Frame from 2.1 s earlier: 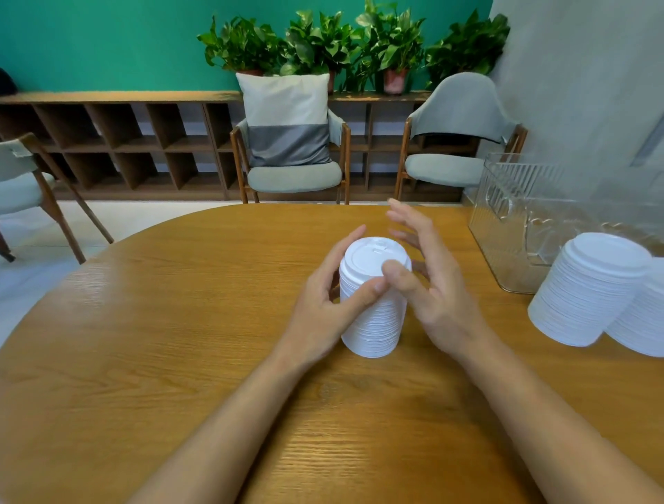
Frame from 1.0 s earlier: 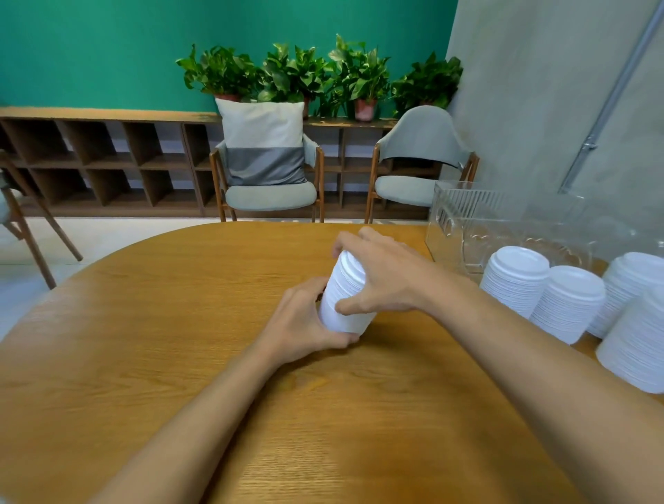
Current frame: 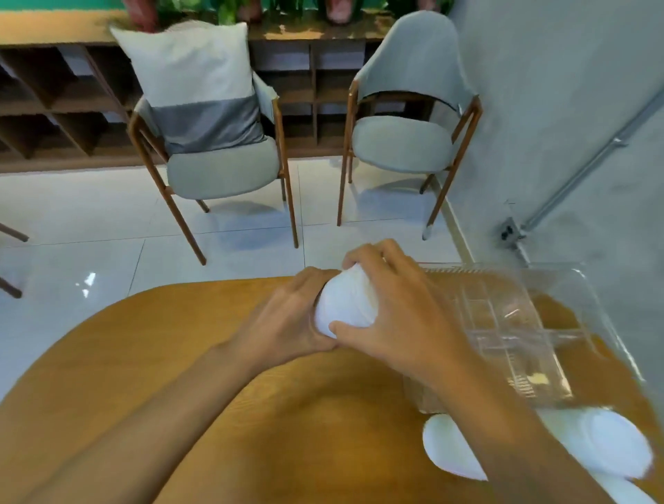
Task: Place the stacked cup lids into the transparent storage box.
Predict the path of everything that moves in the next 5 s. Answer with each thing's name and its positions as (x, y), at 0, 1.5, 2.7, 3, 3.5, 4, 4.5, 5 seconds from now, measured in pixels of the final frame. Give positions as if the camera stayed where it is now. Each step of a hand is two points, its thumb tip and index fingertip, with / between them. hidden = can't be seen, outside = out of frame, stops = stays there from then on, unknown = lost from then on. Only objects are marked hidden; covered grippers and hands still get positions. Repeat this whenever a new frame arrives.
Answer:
stack of white cup lids: (347, 301) (436, 302) stops
stack of white cup lids: (452, 447) (452, 447) (452, 447) (452, 447) (451, 456) (446, 463) (466, 481) (564, 407)
left hand: (348, 337)/(343, 278) (434, 309)/(438, 251) (412, 312)/(419, 285) (428, 387)/(414, 384) (403, 485)/(405, 463) outside/(448, 430) outside/(461, 449) (559, 454)/(550, 369)
right hand: (325, 331)/(342, 264) (423, 311)/(450, 266) (442, 326)/(469, 276) (460, 392)/(487, 356) (433, 463)/(465, 417) (421, 482)/(460, 438) (441, 503)/(483, 446) (551, 433)/(611, 376)

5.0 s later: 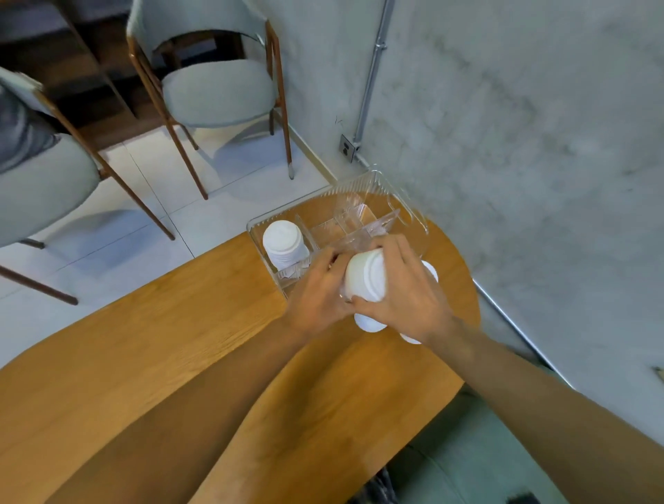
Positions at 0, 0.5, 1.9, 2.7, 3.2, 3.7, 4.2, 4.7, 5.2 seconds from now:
stack of white cup lids: (365, 276) (337, 205) (327, 230) stops
stack of white cup lids: (370, 321) (370, 321) (370, 321) (360, 328) (359, 330) (372, 324) (387, 219) (369, 196) (358, 210)
left hand: (369, 305)/(353, 256) (341, 225)/(330, 187) (340, 280)/(349, 262) (337, 362)/(343, 327) (363, 350)/(356, 311) (378, 350)/(366, 312) (391, 251)/(380, 200) (365, 213)/(363, 172) (351, 205)/(353, 181)
right hand: (348, 299)/(371, 247) (325, 221)/(341, 174) (355, 301)/(373, 265) (345, 342)/(359, 303) (346, 354)/(363, 314) (356, 343)/(370, 300) (370, 236)/(396, 195) (367, 210)/(377, 169) (357, 219)/(364, 186)

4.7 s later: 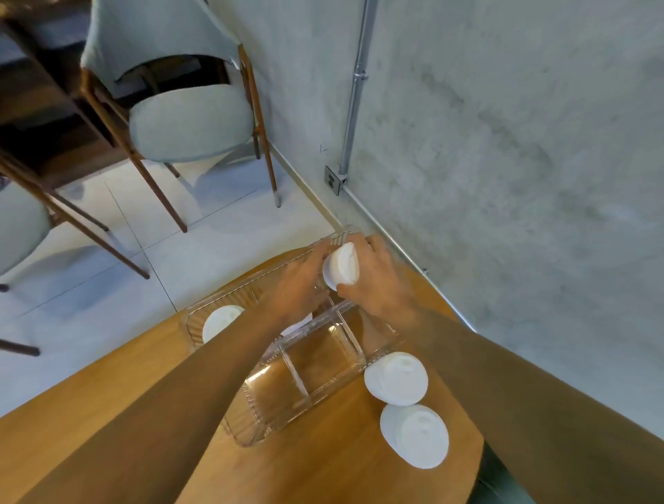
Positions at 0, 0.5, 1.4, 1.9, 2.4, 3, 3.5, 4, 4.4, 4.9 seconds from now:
stack of white cup lids: (342, 266) (332, 276) (341, 276) stops
stack of white cup lids: (415, 433) (415, 433) (404, 442) (403, 425) (401, 421) (365, 453) (372, 340) (367, 317) (361, 330) (365, 346)
stack of white cup lids: (396, 378) (396, 378) (396, 378) (396, 378) (396, 378) (396, 378) (396, 378) (396, 378) (396, 378) (380, 391)
left hand: (336, 290)/(333, 239) (314, 288)/(318, 256) (364, 434)/(372, 425) (380, 456)/(384, 407) (405, 443)/(396, 399) (363, 484)/(352, 419) (372, 362)/(357, 312) (368, 336)/(366, 283) (346, 341)/(351, 311) (352, 411)/(362, 395)
right hand: (338, 288)/(350, 236) (329, 292)/(338, 250) (386, 416)/(433, 375) (381, 430)/(424, 392) (383, 426)/(419, 395) (344, 454)/(391, 409) (350, 357)/(388, 302) (354, 330)/(383, 281) (351, 327)/(377, 288) (370, 407)/(391, 360)

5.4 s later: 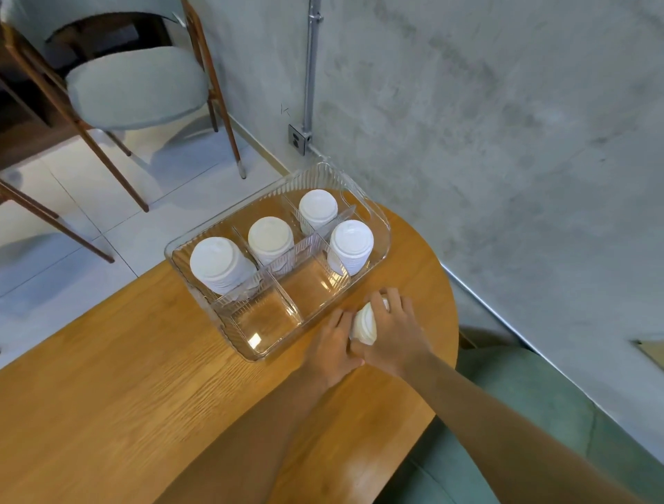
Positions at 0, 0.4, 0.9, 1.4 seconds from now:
stack of white cup lids: (367, 323) (369, 322) (361, 301) (313, 266)
left hand: (365, 361)/(358, 313) (372, 347)/(365, 306) (367, 340)/(352, 290) (324, 293)/(303, 238)
right hand: (353, 342)/(366, 299) (353, 332)/(369, 296) (346, 319)/(361, 272) (308, 290)/(310, 234)

